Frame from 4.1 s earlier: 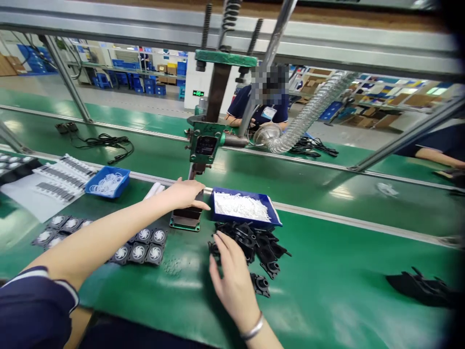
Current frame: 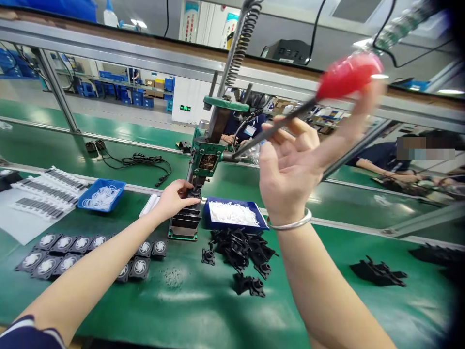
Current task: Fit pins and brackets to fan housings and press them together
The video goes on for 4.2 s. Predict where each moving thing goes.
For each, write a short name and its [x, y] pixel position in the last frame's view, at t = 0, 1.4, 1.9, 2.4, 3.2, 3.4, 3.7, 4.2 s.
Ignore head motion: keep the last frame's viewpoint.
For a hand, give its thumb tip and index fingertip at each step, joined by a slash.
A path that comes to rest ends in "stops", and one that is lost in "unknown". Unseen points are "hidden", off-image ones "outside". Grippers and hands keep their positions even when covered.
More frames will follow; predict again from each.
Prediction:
black fan housing with white impeller: [192, 201] [369, 275] [387, 266] [378, 275] stops
black fan housing with white impeller: [159, 247] hidden hidden [172, 253] [191, 305] [191, 306] [192, 307] [183, 308]
black plastic bracket: [194, 193] [384, 271] [396, 261] [401, 262] hidden hidden hidden hidden
black plastic bracket: hidden hidden hidden hidden [209, 291] [212, 291] [211, 293] [190, 300]
press lever with red knob: [302, 110] hidden hidden hidden [245, 137] stops
right hand: [256, 153]/[333, 107] [362, 267]/[379, 267] [384, 257]/[399, 259] [291, 262]/[290, 258] [203, 307]/[201, 298] [212, 295]/[209, 283] [211, 296]/[211, 291] [189, 311]/[192, 302]

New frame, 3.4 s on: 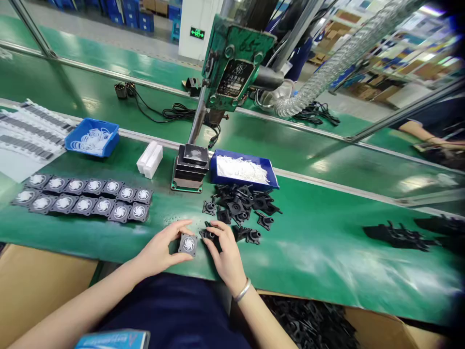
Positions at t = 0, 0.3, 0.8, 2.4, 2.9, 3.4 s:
black fan housing with white impeller: [188, 244] [189, 243] [180, 243] [189, 151] [193, 145] [193, 145]
black plastic bracket: [209, 235] [209, 236] [188, 242] [194, 141] [197, 138] [197, 136]
press lever with red knob: [294, 34] [294, 34] [294, 34] [294, 34] outside outside
left hand: [192, 256]/[193, 223] [191, 256]/[192, 221] [189, 252]/[191, 217] [200, 154]/[195, 138] [206, 147]/[201, 134] [205, 146]/[198, 133]
right hand: [209, 238]/[208, 228] [208, 238]/[209, 234] [186, 251]/[190, 244] unknown

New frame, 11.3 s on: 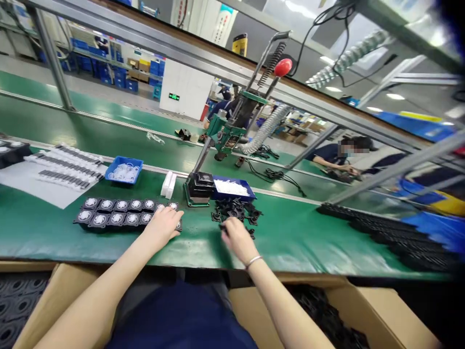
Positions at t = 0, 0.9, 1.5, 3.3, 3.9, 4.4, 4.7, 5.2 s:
black fan housing with white impeller: [173, 224] [204, 241] [201, 244] [207, 174] [207, 173] [206, 174] [221, 203] [282, 218]
black fan housing with white impeller: [173, 207] [173, 207] [173, 207] [173, 207] [173, 207] [173, 207] [173, 207] [189, 217]
black plastic bracket: [224, 227] [219, 239] [213, 230] [214, 166] [215, 166] [213, 167] [231, 198] [287, 212]
press lever with red knob: [267, 95] [267, 95] hidden [294, 131] [303, 126] [282, 108] stops
left hand: [179, 230]/[185, 216] [210, 244]/[206, 223] [210, 244]/[210, 224] [219, 173]/[213, 165] [219, 173]/[212, 165] [217, 176]/[213, 167] [225, 203]/[232, 191] [185, 206]/[182, 205]
right hand: [225, 228]/[224, 226] [219, 241]/[218, 238] [212, 236]/[216, 229] [304, 125]/[331, 111] [304, 126]/[333, 112] [283, 138]/[323, 110] [222, 204]/[229, 192] [281, 208]/[289, 210]

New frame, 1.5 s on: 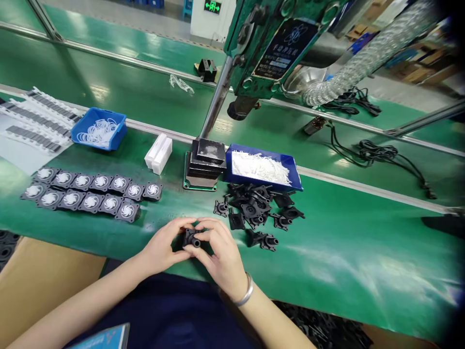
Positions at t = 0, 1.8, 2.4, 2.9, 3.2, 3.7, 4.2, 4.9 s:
black fan housing with white impeller: [185, 239] [207, 141] [207, 141] [202, 144] [215, 202] [337, 221] [346, 219] [346, 219]
black fan housing with white impeller: [153, 191] [153, 191] [153, 191] [153, 191] [153, 191] [169, 208] [188, 227] [190, 240]
black plastic bracket: [193, 238] [214, 129] [215, 128] [207, 133] [225, 203] [351, 217] [358, 218] [358, 218]
black plastic bracket: hidden hidden hidden hidden hidden hidden [290, 219] [214, 237]
left hand: [191, 248]/[195, 222] [222, 145]/[215, 126] [222, 145]/[214, 127] [214, 151]/[209, 130] [214, 208]/[228, 195] [163, 191]/[164, 187] [194, 238]/[198, 217] [194, 252]/[194, 221]

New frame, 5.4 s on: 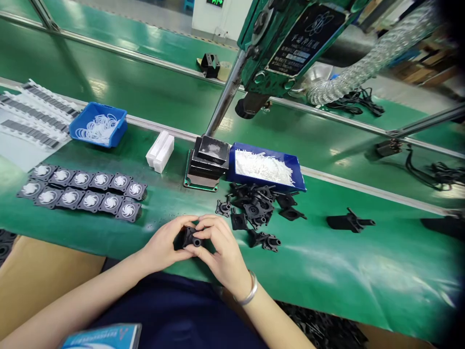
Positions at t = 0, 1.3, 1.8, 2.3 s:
black fan housing with white impeller: [185, 238] [214, 142] [218, 137] [226, 144]
black plastic bracket: [194, 238] [220, 130] [222, 127] [226, 135]
left hand: [193, 248]/[196, 220] [230, 144]/[225, 128] [230, 140]/[222, 124] [239, 154]/[229, 127]

